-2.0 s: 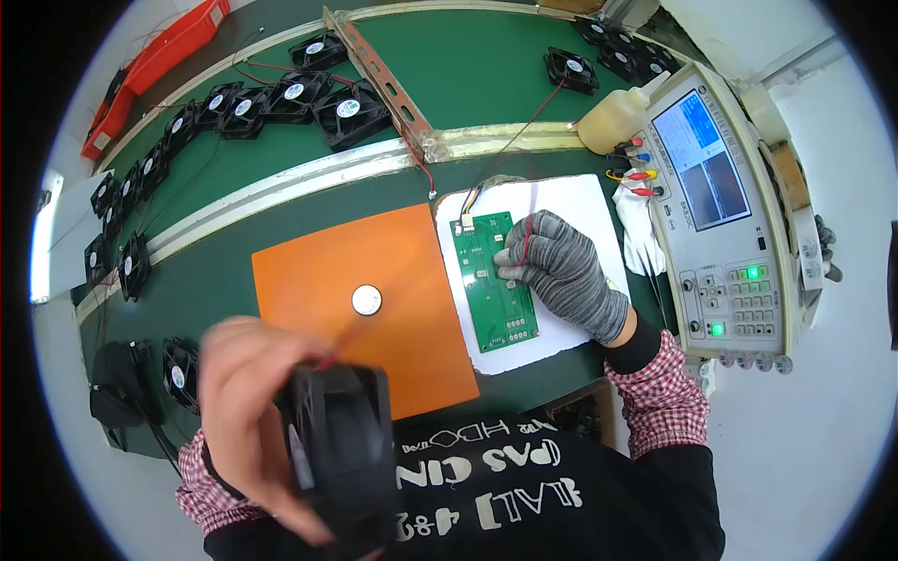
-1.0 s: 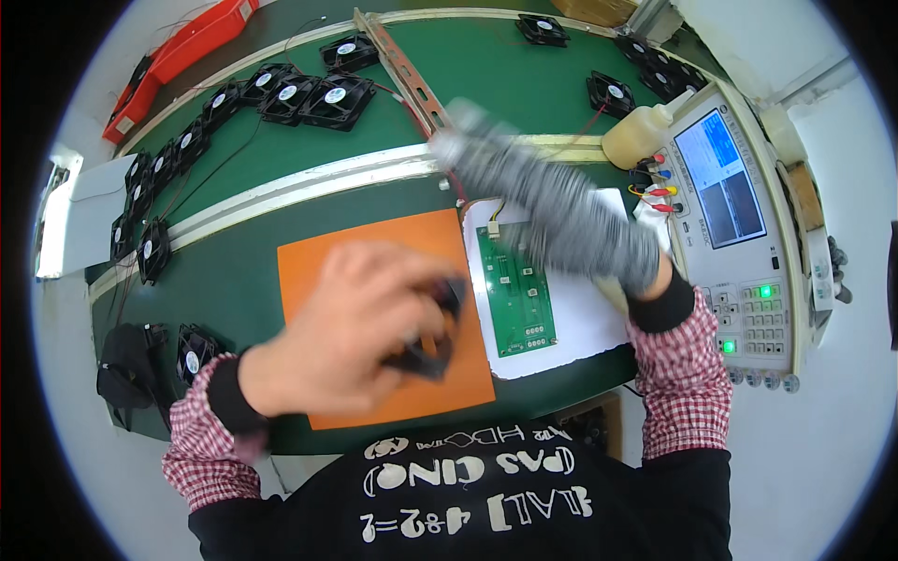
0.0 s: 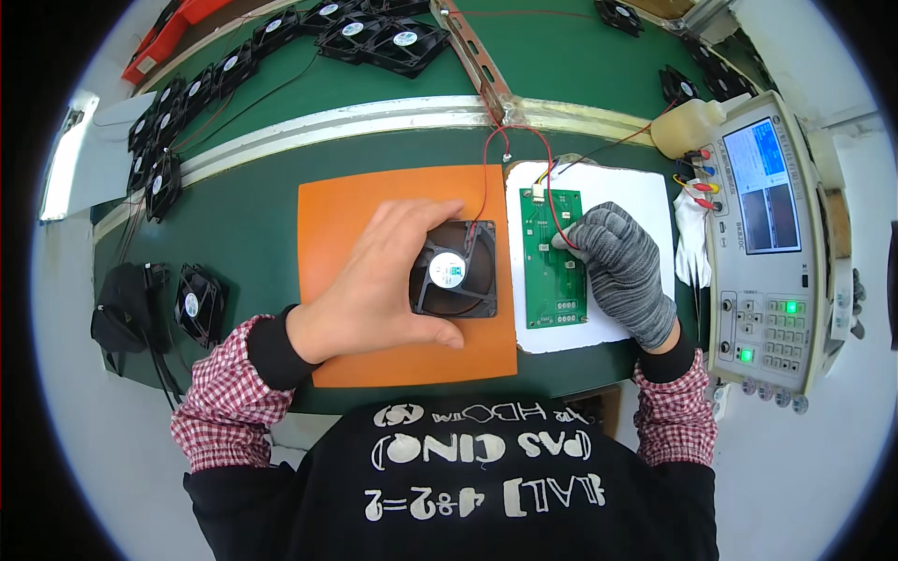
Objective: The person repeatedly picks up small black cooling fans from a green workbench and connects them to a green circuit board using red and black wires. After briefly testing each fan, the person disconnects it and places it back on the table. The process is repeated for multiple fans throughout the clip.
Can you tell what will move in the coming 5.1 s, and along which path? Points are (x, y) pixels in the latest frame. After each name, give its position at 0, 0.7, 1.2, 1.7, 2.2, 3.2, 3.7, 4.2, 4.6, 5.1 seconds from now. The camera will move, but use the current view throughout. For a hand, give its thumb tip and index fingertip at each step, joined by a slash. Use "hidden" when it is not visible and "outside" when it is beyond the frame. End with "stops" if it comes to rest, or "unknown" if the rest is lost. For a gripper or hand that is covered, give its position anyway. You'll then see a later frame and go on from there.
black cooling fan: (453, 269) (507, 249) (667, 29) stops
black cooling fan: (407, 45) (407, 45) (464, 119) (278, 151) (433, 267) (585, 154) (617, 1) stops
black cooling fan: (351, 35) (351, 35) (351, 35) (351, 35) (351, 35) (351, 35) (494, 120) (336, 216) (448, 260) (452, 273)
left hand: (455, 336)/(465, 206) (497, 344)/(520, 136) (429, 175)/(430, 163) (288, 220)/(279, 224) (434, 332)/(443, 204) (522, 260)/(555, 46) (486, 209)/(500, 202) (342, 173)/(331, 189) (445, 312)/(413, 190) (448, 310)/(467, 207)
right hand: (574, 248)/(563, 236) (572, 250)/(570, 234) (593, 238)/(612, 197) (591, 231)/(582, 216) (564, 250)/(571, 236) (567, 249)/(579, 241) (552, 276)/(552, 213) (577, 287)/(574, 271) (571, 246)/(560, 221) (571, 249)/(567, 234)

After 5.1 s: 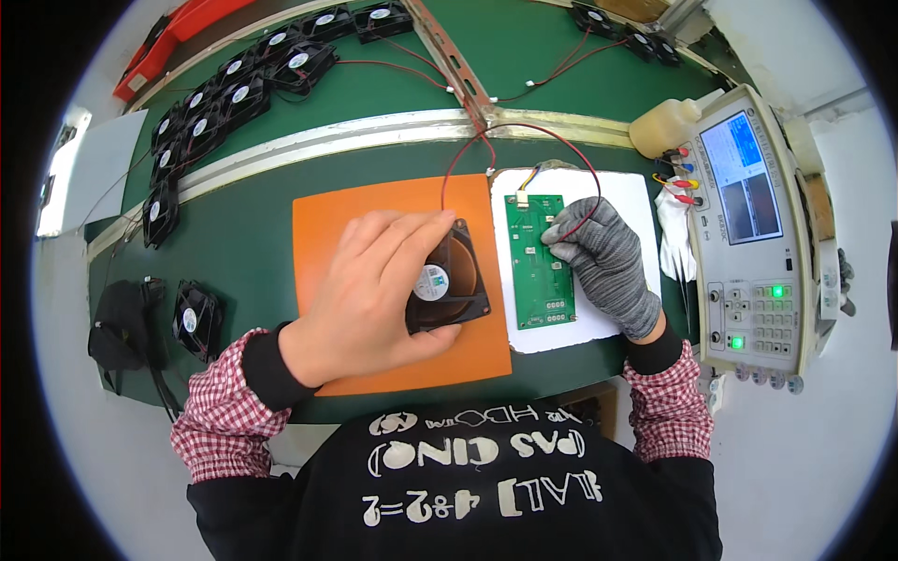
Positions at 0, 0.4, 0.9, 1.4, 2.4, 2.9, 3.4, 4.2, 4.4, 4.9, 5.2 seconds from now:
black cooling fan: (441, 278) (455, 312) (336, 452) (558, 28) (643, 30) stops
black cooling fan: (302, 66) (302, 66) (302, 66) (302, 66) (385, 249) (425, 292) (274, 457) (569, 14) stops
black cooling fan: hidden hidden hidden hidden hidden hidden hidden (444, 94) (577, 261) (406, 269) (433, 272)
left hand: (439, 316)/(453, 216) (445, 347)/(455, 276) (331, 431)/(332, 332) (450, 32)/outside (372, 222)/(362, 211) (425, 342)/(429, 250) (273, 439)/(332, 347) (383, 141)/(388, 62) (536, 256)/(541, 92) (392, 239)/(389, 206) (426, 331)/(443, 215)
right hand: (556, 253)/(551, 238) (558, 254)/(556, 241) (555, 257)/(556, 242) (581, 233)/(581, 222) (557, 260)/(547, 236) (543, 253)/(535, 238) (548, 256)/(544, 236) (539, 277)/(545, 215) (511, 344)/(498, 289) (553, 248)/(547, 230) (556, 257)/(544, 245)

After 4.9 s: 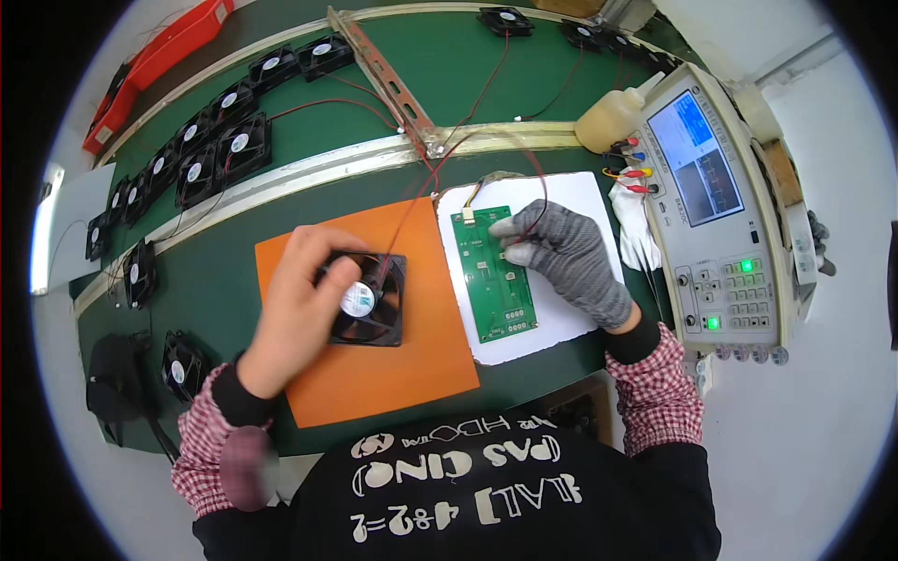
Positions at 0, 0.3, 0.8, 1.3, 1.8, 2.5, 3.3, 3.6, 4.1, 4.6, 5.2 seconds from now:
black cooling fan: (363, 299) (391, 299) (348, 545) (503, 127) (591, 32) stops
black cooling fan: (244, 146) (244, 146) (244, 146) (244, 146) (236, 131) (208, 77) (375, 298) (388, 477) (362, 424) (537, 29) (537, 29)
black cooling fan: (196, 174) (196, 174) (196, 174) (196, 174) (196, 174) (196, 174) (196, 174) (196, 174) (196, 174) (285, 120) (300, 237)
left hand: (353, 270)/(349, 239) (399, 352)/(398, 242) (261, 514)/(357, 489) (437, 177)/(444, 44) (331, 112)/(340, 55) (246, 114)/(184, 50) (372, 351)/(392, 249) (406, 515)/(396, 366) (255, 557)/(382, 440) (315, 129)/(271, 101) (285, 259)/(328, 215)
right hand: (511, 260)/(502, 243) (516, 268)/(501, 257) (502, 265)/(499, 256) (516, 259)/(515, 247) (499, 273)/(492, 222) (501, 425)/(490, 420) (507, 267)/(496, 256) (506, 266)/(499, 254) (503, 265)/(497, 255) (521, 248)/(526, 228) (534, 260)/(520, 239)

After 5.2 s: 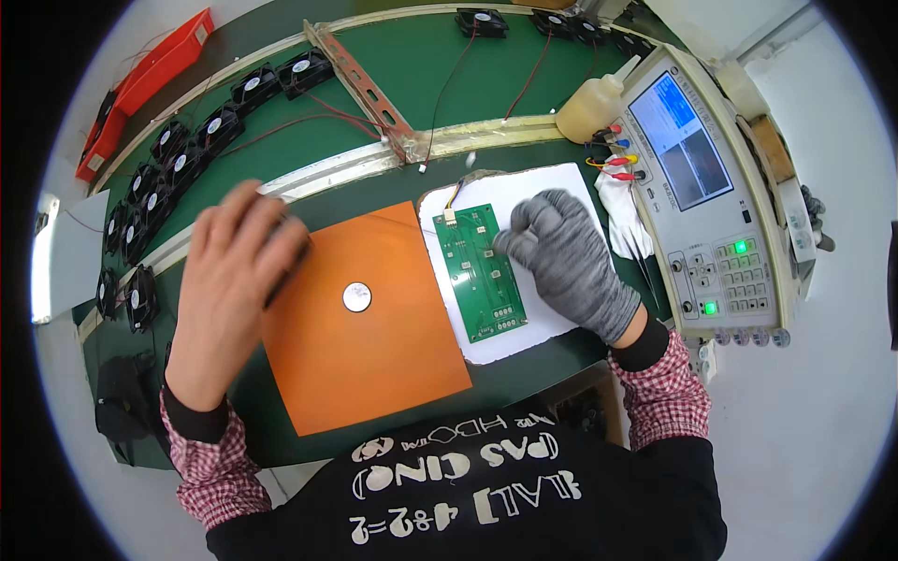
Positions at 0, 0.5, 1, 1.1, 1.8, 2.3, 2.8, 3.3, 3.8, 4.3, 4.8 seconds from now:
black cooling fan: (281, 259) (359, 309) (360, 303) (371, 316) (293, 441) (515, 16) stops
black cooling fan: (303, 72) (303, 72) (303, 72) (303, 72) (303, 72) (309, 71) (151, 224) (360, 308) (373, 315) outside (417, 231)
left hand: (269, 282)/(304, 236) (336, 321)/(377, 291) (380, 348)/(362, 250) (379, 364)/(360, 278) (176, 439)/(346, 407) (315, 87)/(308, 75) (133, 229)/(116, 210) (369, 334)/(346, 260) (392, 362)/(373, 260) outside/(377, 523) (420, 268)/(361, 75)
right hand: (517, 258)/(500, 237) (498, 252)/(490, 245) (491, 261)/(482, 255) (494, 260)/(486, 254) (491, 261)/(487, 253) (508, 237)/(516, 210) (470, 376)/(433, 325) (489, 264)/(489, 246) (488, 274)/(500, 259) (485, 280)/(502, 268) (491, 271)/(501, 258)

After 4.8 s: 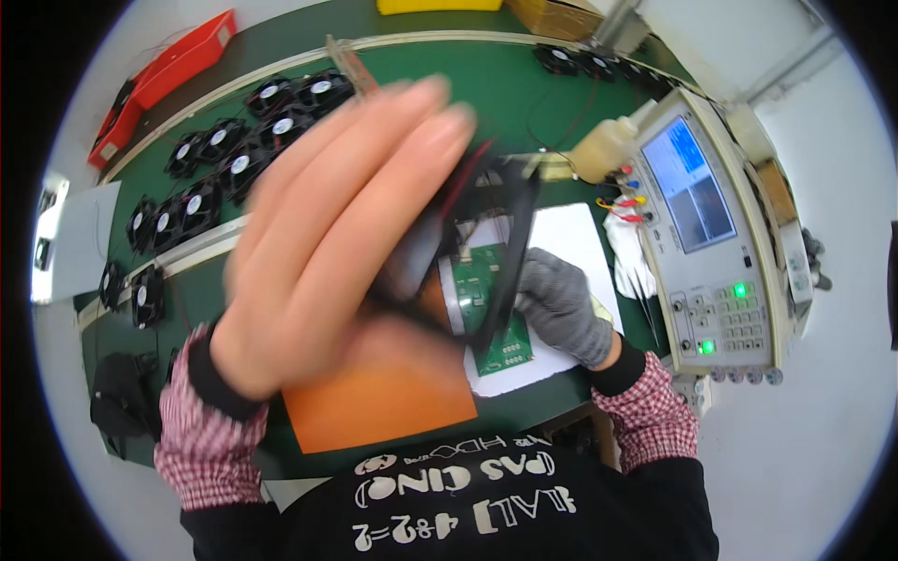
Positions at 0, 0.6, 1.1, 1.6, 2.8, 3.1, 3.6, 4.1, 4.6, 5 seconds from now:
black cooling fan: (442, 252) (545, 64) (545, 64) (545, 64) (545, 64) (545, 64) (545, 64) (545, 64) (545, 64) hidden
black cooling fan: (286, 129) (455, 328) (347, 300) (403, 328) (462, 83) (551, 69) stops
black cooling fan: (243, 168) (243, 168) (243, 168) (243, 168) (397, 280) (452, 317) (354, 292) (389, 326) (350, 480) (442, 313)
left hand: (440, 286)/(410, 110) (454, 326)/(458, 215) (319, 258)/(322, 248) (387, 371)/(376, 285) (351, 158)/(328, 138) (396, 352)/(395, 349) (324, 343)/(331, 331) (402, 368)/(393, 275) (174, 438)/(376, 525) (439, 313)/(402, 151)
right hand: (502, 297)/(513, 286) (473, 363)/(480, 265) (504, 288)/(501, 273) (500, 298)/(510, 287) (506, 287)/(515, 268) (501, 316)/(490, 270) (503, 291)/(504, 277) (503, 295)/(490, 286) (503, 295)/(499, 286) (508, 290)/(503, 283)

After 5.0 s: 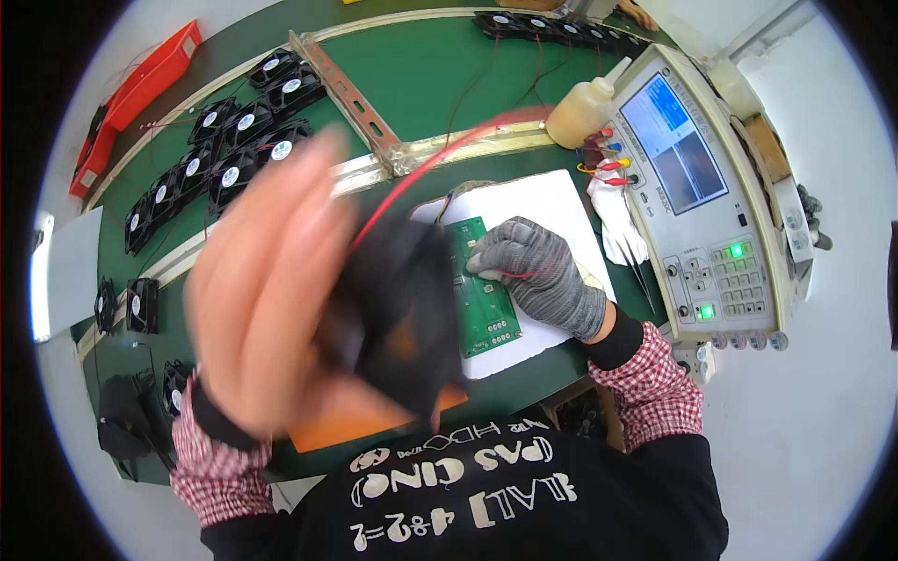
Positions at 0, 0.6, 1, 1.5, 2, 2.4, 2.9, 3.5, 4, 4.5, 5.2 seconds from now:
black cooling fan: (390, 316) (487, 29) stops
black cooling fan: (285, 147) (466, 390) (276, 273) (366, 335) (241, 506) (395, 321) (469, 25) stops
black cooling fan: (233, 180) (233, 180) (233, 180) (233, 180) (233, 180) (233, 180) (328, 235) (338, 311) (352, 469) (274, 491) (418, 56)
left hand: (399, 310)/(311, 141) (424, 415)/(468, 409) (273, 315)/(301, 279) (375, 378)/(359, 286) outside/(322, 520) (406, 358)/(305, 210) (337, 282)/(326, 211) (359, 354)/(333, 257) (353, 464)/(310, 432) (255, 430)/(207, 390) (308, 108)/(296, 88)
right hand: (483, 270)/(477, 264) (464, 339)/(422, 301) (486, 267)/(478, 250) (477, 281)/(473, 267) (472, 281)/(469, 268) (477, 277)/(476, 263) (474, 295)/(462, 241) (475, 274)/(474, 259) (473, 276)/(473, 262) (469, 279)/(471, 266) (479, 270)/(485, 245)

